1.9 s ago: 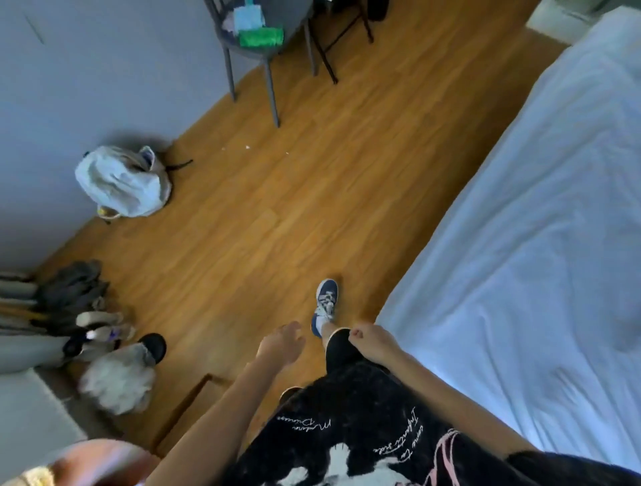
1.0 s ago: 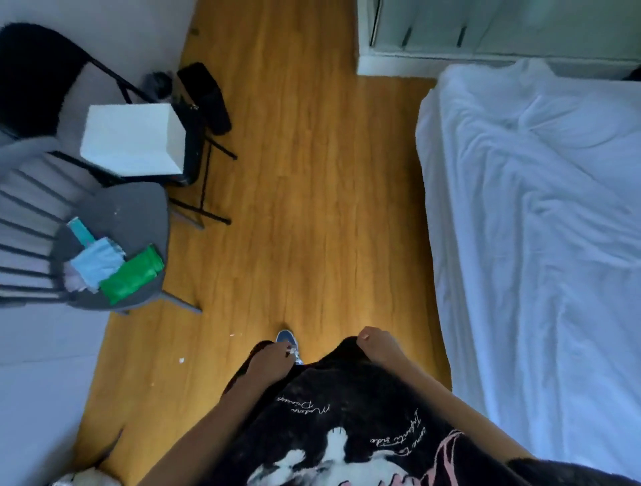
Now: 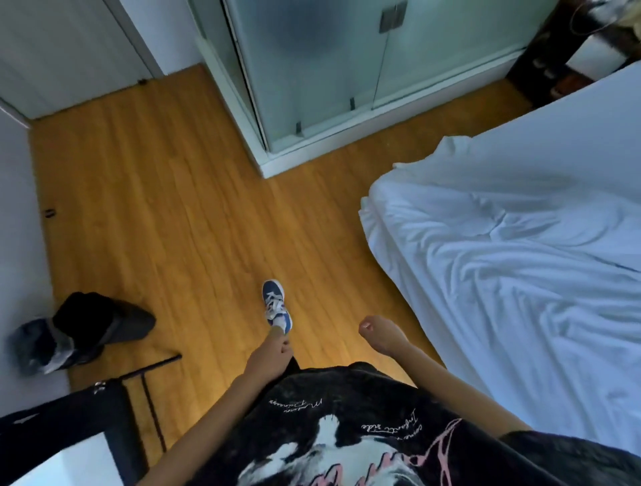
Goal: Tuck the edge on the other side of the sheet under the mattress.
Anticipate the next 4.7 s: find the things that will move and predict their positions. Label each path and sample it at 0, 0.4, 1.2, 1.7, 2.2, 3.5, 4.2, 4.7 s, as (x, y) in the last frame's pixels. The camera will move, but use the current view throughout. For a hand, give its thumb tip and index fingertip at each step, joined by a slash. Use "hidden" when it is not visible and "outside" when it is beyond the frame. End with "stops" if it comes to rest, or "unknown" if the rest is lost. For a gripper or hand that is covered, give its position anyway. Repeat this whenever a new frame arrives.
white bed sheet: (531, 281) (531, 281) (531, 281) (531, 281) (531, 281) (472, 271) (488, 262) (503, 244)
left hand: (288, 350)/(286, 350) (275, 209)/(275, 214) (372, 70)/(370, 77) (467, 46)/(465, 55) (534, 91)/(532, 102) (586, 165)/(589, 160) (579, 149)/(575, 167) (613, 98)/(618, 101)
right hand: (360, 328)/(360, 331) (337, 233)/(335, 241) (410, 108)/(406, 118) (469, 81)/(464, 84) (523, 136)/(524, 146) (606, 132)/(605, 137) (529, 160)/(541, 171) (533, 148)/(538, 158)

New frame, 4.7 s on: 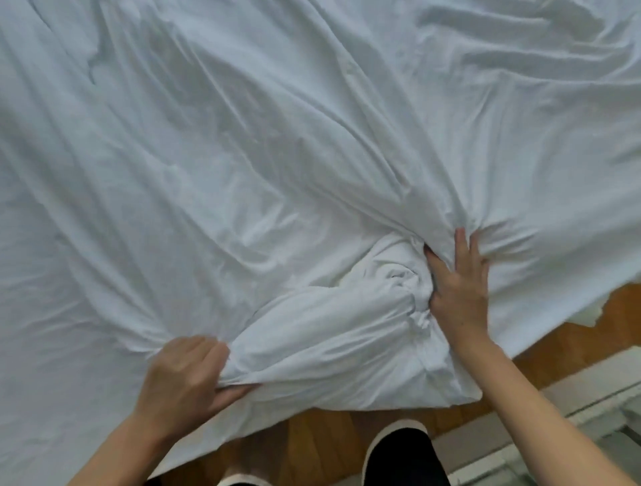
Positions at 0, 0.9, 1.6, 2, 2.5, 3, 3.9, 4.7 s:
white bed sheet: (351, 180) (285, 238) (161, 270) (199, 299) (115, 347) (77, 352) (48, 375) (45, 367)
left hand: (261, 370)/(215, 371) (226, 346)/(179, 351) (163, 369)/(182, 334) (180, 392)/(137, 407) outside (95, 472)/(77, 472) outside outside
right hand: (432, 273)/(428, 247) (262, 415)/(292, 385) (204, 371)/(251, 373) (245, 444)/(268, 439) (242, 452)/(244, 432) (99, 404)/(113, 392) outside outside

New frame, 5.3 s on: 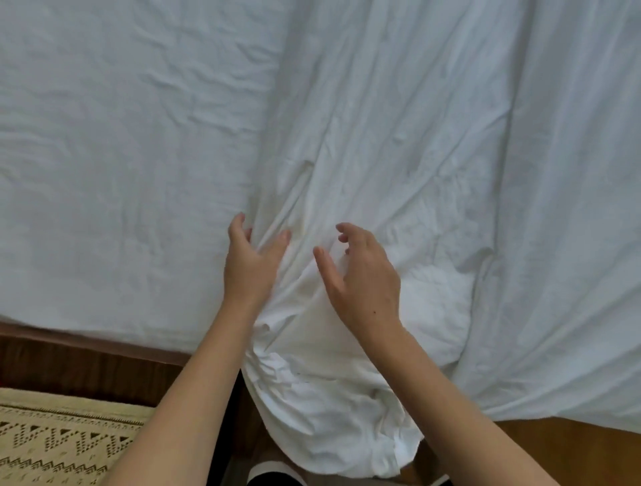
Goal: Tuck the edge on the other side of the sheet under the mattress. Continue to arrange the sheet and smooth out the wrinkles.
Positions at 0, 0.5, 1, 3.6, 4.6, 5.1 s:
white bed sheet: (441, 200) (450, 198) (391, 171) (341, 182) (378, 188) (561, 192)
left hand: (290, 228)/(247, 211) (324, 164)/(298, 168) (176, 125)/(123, 82) (83, 246)/(67, 248) (255, 328)/(231, 319) (525, 287)/(501, 250)
right hand: (319, 244)/(338, 225) (250, 317)/(289, 302) (154, 255)/(190, 226) (349, 271)/(358, 254) (271, 287)/(278, 294) (613, 294)/(614, 274)

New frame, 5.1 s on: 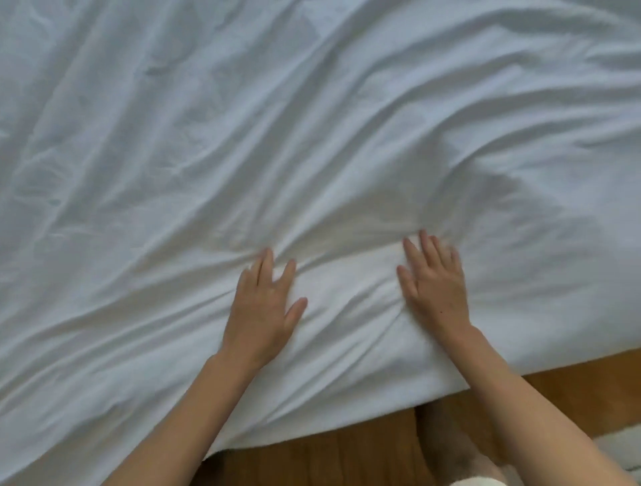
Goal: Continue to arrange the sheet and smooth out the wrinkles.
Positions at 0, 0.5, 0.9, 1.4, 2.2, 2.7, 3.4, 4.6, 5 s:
white bed sheet: (320, 190) (543, 169) (506, 188) (514, 182) (552, 169) (529, 184) (376, 223) (384, 223) (379, 212)
left hand: (302, 297)/(288, 263) (497, 227)/(457, 192) (449, 227)/(446, 225) (503, 229)/(474, 235) (553, 187)/(534, 157) (497, 199)/(481, 173) (291, 305)/(268, 275) (298, 238)/(264, 232) (256, 222)/(228, 242)
right hand: (404, 267)/(409, 245) (517, 257)/(513, 229) (483, 236)/(497, 242) (492, 239)/(515, 258) (577, 157)/(591, 165) (637, 146)/(636, 145) (328, 349)/(347, 306) (362, 249)/(384, 244) (368, 230)/(374, 264)

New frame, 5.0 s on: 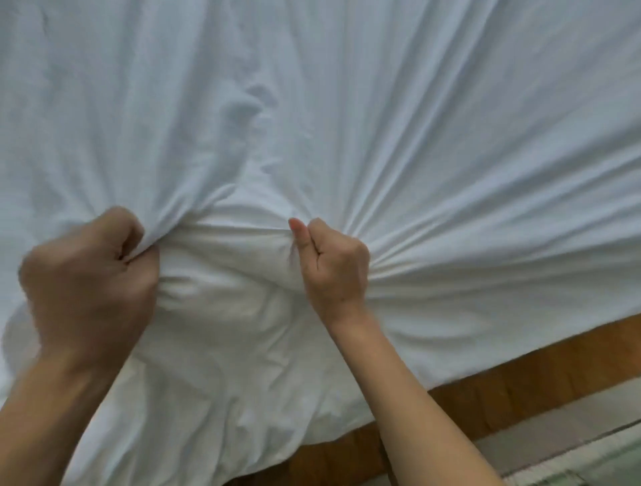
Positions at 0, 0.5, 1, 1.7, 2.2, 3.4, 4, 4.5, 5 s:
white bed sheet: (311, 190) (364, 200) (418, 186) (531, 131) (523, 158) (557, 209) (388, 218) (236, 229) (186, 244)
left hand: (156, 227)/(125, 258) (337, 184)/(324, 156) (328, 166)/(303, 132) (447, 83)/(415, 106) (529, 153)/(530, 115) (557, 356)/(510, 357) (319, 273)/(313, 249) (101, 278)/(80, 277) (10, 301)/outside
right hand: (298, 216)/(315, 255) (454, 176)/(464, 157) (583, 114)/(616, 99) (507, 133)/(518, 162) (633, 150)/(640, 132) (551, 333)/(557, 359) (399, 291)/(396, 272) (193, 291)/(223, 289) (102, 313)/(141, 339)

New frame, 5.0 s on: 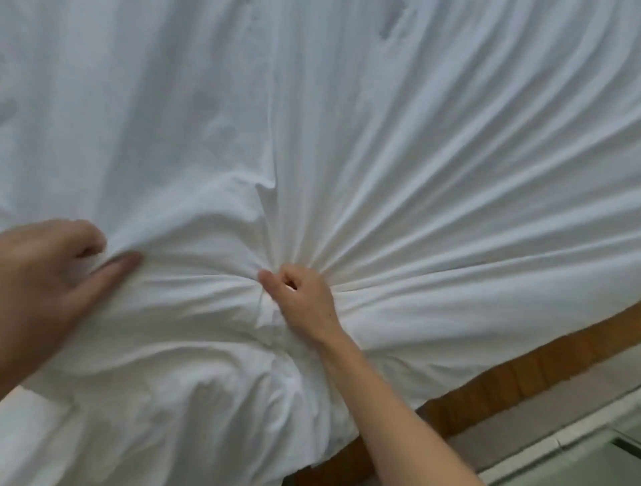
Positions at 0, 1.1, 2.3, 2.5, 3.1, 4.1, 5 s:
white bed sheet: (311, 200) (196, 227) (102, 331) (122, 338) outside (187, 269) outside
left hand: (133, 265)/(100, 272) outside outside outside outside outside outside
right hand: (250, 267)/(280, 295) (35, 311)/(67, 275) outside outside outside (193, 341)/(203, 292) outside

